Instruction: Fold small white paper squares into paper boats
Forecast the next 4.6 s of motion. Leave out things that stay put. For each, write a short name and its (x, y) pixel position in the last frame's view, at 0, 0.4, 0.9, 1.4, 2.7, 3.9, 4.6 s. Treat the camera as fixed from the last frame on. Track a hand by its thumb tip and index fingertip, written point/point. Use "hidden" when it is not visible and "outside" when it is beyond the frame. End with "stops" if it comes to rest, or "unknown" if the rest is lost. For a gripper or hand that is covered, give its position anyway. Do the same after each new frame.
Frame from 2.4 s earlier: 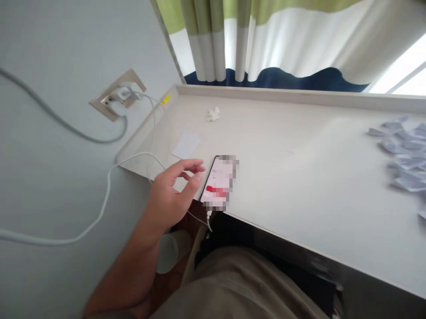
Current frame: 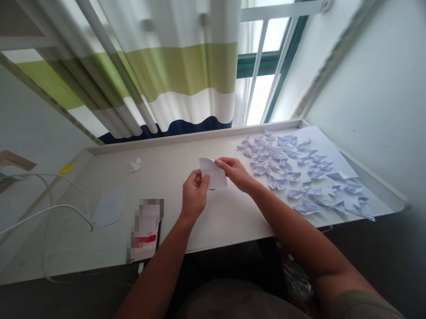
small white paper square: (213, 174) (212, 173) (207, 182) (207, 182) (207, 176) (208, 179) (209, 180)
smartphone with timer screen: (146, 230) (146, 230) (146, 230) (190, 217) (211, 219) stops
left hand: (211, 176)/(209, 173) (210, 172)/(210, 172) (135, 209)/(123, 209) (177, 207)/(179, 202) (199, 171)/(204, 171) (206, 172)/(205, 175) (206, 173)/(205, 176)
right hand: (214, 161)/(213, 170) (214, 170)/(213, 171) (209, 178)/(210, 181) (207, 179)/(207, 181) (210, 165)/(213, 168) (207, 170)/(209, 173) (206, 173)/(209, 176)

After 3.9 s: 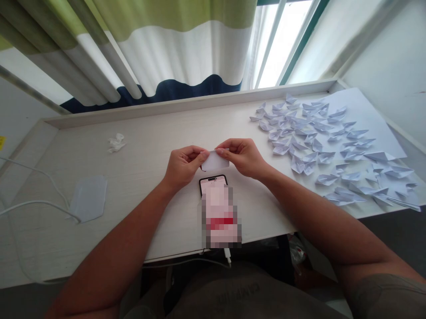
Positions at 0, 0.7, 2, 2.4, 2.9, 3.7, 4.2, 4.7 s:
small white paper square: (214, 161) (217, 165) (212, 168) (213, 153) (208, 158) (205, 171) stops
left hand: (212, 153)/(209, 156) (213, 155)/(211, 158) (214, 162)/(210, 162) (211, 155)/(207, 158) (211, 158)/(206, 162) (205, 169)/(204, 164) (207, 167)/(204, 167) (203, 163)/(201, 165)
right hand: (215, 150)/(215, 154) (214, 156)/(217, 158) (212, 157)/(213, 160) (215, 149)/(218, 152) (211, 156)/(219, 157) (205, 167)/(210, 164) (203, 170)/(205, 167) (202, 164)/(207, 170)

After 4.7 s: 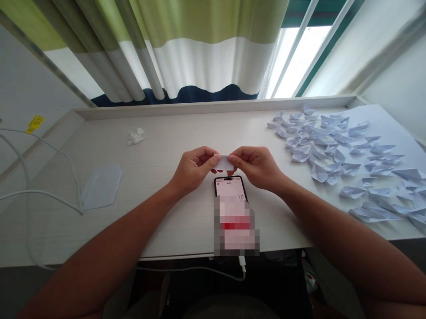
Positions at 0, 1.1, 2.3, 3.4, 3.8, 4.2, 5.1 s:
small white paper square: (224, 163) (223, 164) (226, 164) (225, 165) (225, 165) (225, 165) (222, 154)
left hand: (225, 158)/(221, 161) (225, 159)/(221, 162) (229, 162)/(226, 164) (230, 165)/(227, 165) (232, 166)/(228, 165) (232, 168)/(227, 167) (224, 159)/(228, 149)
right hand: (225, 157)/(227, 166) (230, 167)/(220, 160) (226, 162)/(227, 158) (226, 160)/(229, 163) (228, 157)/(232, 162) (224, 161)/(231, 168) (224, 164)/(221, 158)

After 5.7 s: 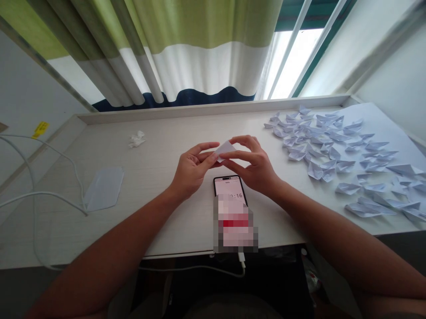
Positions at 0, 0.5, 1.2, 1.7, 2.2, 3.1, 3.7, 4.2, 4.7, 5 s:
small white paper square: (224, 151) (228, 151) (229, 153) (228, 154) (222, 154) (222, 160) (219, 167) (221, 163) (220, 166) (219, 162)
left hand: (222, 154)/(222, 144) (227, 161)/(222, 156) (230, 159)/(228, 161) (229, 160)/(226, 165) (222, 157)/(222, 156) (219, 155)/(223, 157) (223, 157)/(220, 163) (225, 161)/(225, 162) (223, 161)/(225, 163) (227, 172)/(229, 159)
right hand: (224, 160)/(219, 159) (226, 155)/(230, 156) (224, 158)/(230, 151) (226, 157)/(230, 160) (226, 162)/(224, 153) (229, 152)/(233, 164) (223, 176)/(214, 159) (225, 171)/(218, 162) (224, 173)/(218, 167) (226, 167)/(220, 164)

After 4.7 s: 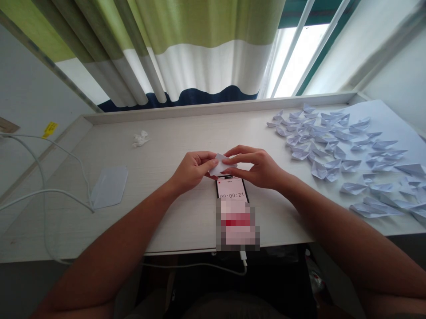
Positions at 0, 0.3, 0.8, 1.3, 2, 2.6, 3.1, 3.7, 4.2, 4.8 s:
small white paper square: (222, 165) (221, 161) (223, 161) (224, 160) (225, 159) (225, 160) (224, 156) (225, 151) (225, 153) (225, 155)
left hand: (224, 160)/(227, 162) (229, 171)/(231, 158) (229, 173)/(233, 155) (229, 169)/(233, 155) (228, 165)/(232, 153) (231, 172)/(234, 156) (224, 164)/(229, 150) (225, 159)/(217, 155) (223, 157)/(217, 157) (226, 158)/(217, 152)
right hand: (225, 172)/(220, 166) (228, 166)/(221, 163) (227, 170)/(222, 160) (226, 171)/(223, 159) (225, 172)/(223, 159) (227, 166)/(224, 157) (228, 168)/(223, 161) (229, 163)/(225, 156) (232, 157)/(229, 156) (229, 155)/(237, 153)

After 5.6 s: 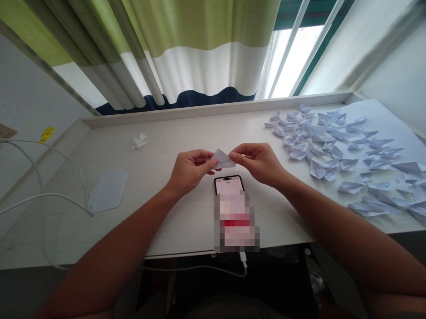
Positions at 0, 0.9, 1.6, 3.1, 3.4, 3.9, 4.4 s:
small white paper square: (223, 159) (223, 161) (223, 162) (223, 163) (224, 165) (228, 152) (223, 158)
left hand: (223, 161)/(219, 158) (223, 163)/(218, 160) (222, 163)/(218, 160) (227, 167)/(222, 158) (228, 166)/(227, 167) (220, 160)/(214, 155) (226, 161)/(227, 154)
right hand: (228, 155)/(228, 158) (229, 153)/(232, 160) (231, 151)/(237, 158) (223, 166)/(226, 168) (223, 166)/(229, 170) (231, 154)/(235, 159) (225, 175)/(221, 164)

